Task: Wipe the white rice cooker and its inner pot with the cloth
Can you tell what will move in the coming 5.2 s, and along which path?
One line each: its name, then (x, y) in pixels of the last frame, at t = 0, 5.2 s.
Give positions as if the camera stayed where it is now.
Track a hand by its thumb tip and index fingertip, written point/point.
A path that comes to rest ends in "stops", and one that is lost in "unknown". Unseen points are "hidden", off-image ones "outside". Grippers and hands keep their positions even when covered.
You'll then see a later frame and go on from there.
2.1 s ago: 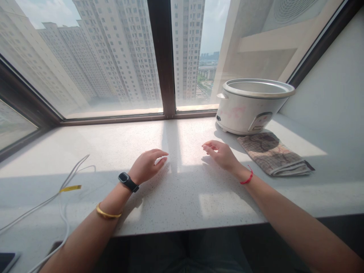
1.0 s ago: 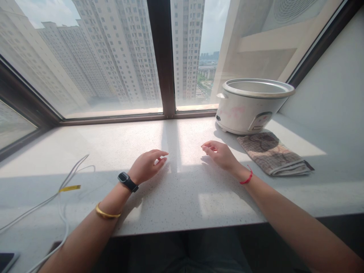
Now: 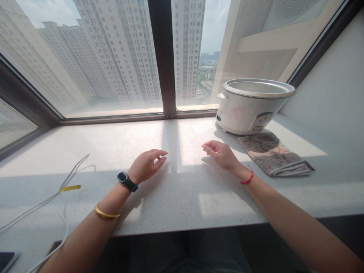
right hand: (204, 147)/(203, 149) (196, 148)/(193, 146)

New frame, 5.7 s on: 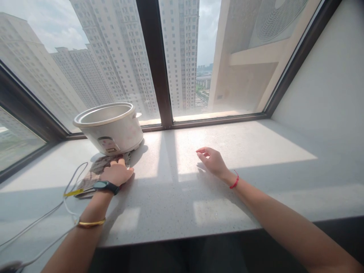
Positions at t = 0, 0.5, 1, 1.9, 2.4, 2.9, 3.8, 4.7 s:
left hand: (133, 166)/(123, 165) (130, 170)/(126, 165) (153, 158)/(154, 155) (157, 164)/(159, 160) (158, 165)/(159, 163) (159, 166)/(160, 164) stops
right hand: (199, 153)/(196, 153) (200, 152)/(197, 154) (207, 152)/(210, 156) (200, 153)/(199, 149) (198, 155)/(196, 154) (198, 156)/(195, 156) (200, 160)/(199, 157) (203, 161)/(202, 160)

